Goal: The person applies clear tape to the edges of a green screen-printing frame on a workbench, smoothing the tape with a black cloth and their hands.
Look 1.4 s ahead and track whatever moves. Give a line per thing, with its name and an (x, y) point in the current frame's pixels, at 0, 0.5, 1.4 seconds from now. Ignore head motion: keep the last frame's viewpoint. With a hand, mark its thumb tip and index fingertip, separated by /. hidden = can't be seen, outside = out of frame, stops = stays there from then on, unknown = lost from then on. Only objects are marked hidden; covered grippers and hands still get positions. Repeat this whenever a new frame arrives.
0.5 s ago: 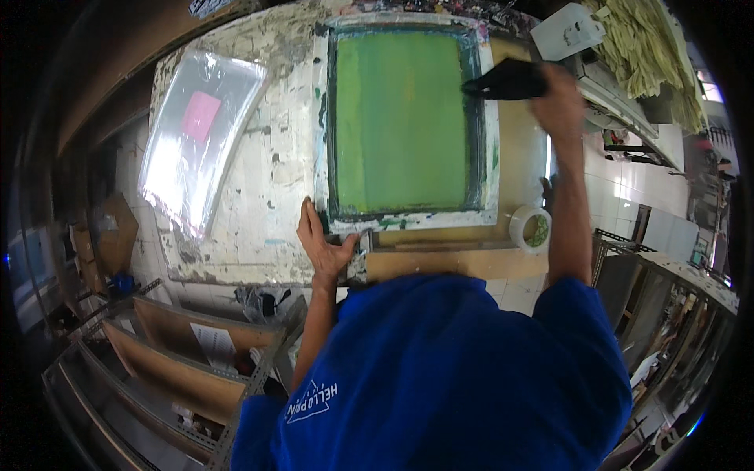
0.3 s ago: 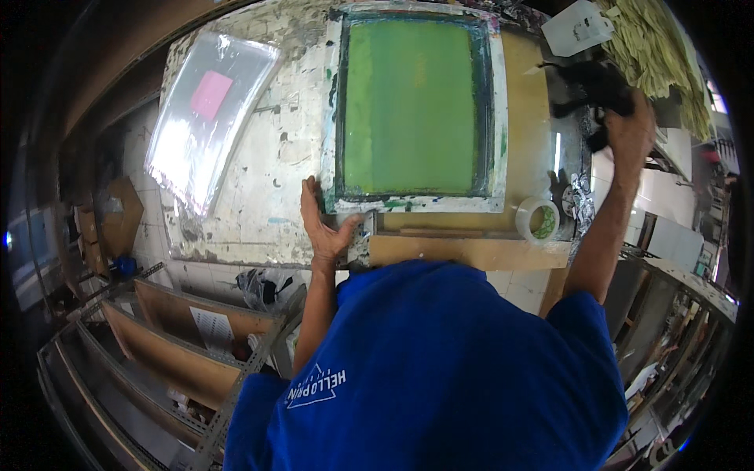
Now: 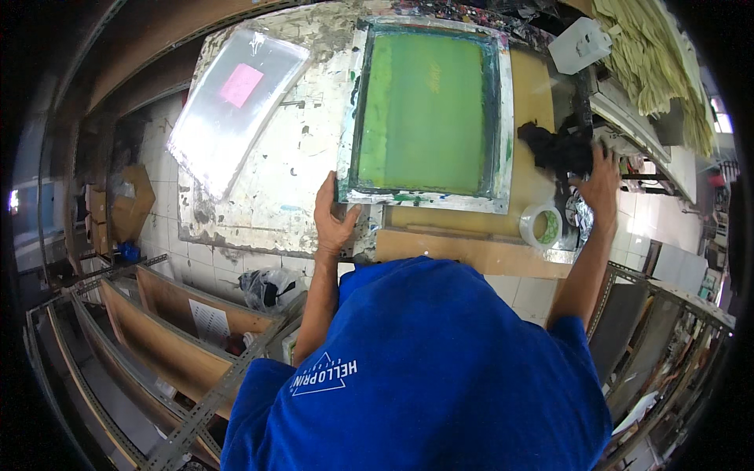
roll of clear tape: (541, 226) (542, 225) (431, 237)
left hand: (354, 205)/(329, 173) (330, 199)/(314, 180) (406, 225)/(403, 220)
right hand: (578, 176)/(593, 147) (531, 247)/(538, 234) (435, 260)/(435, 231)

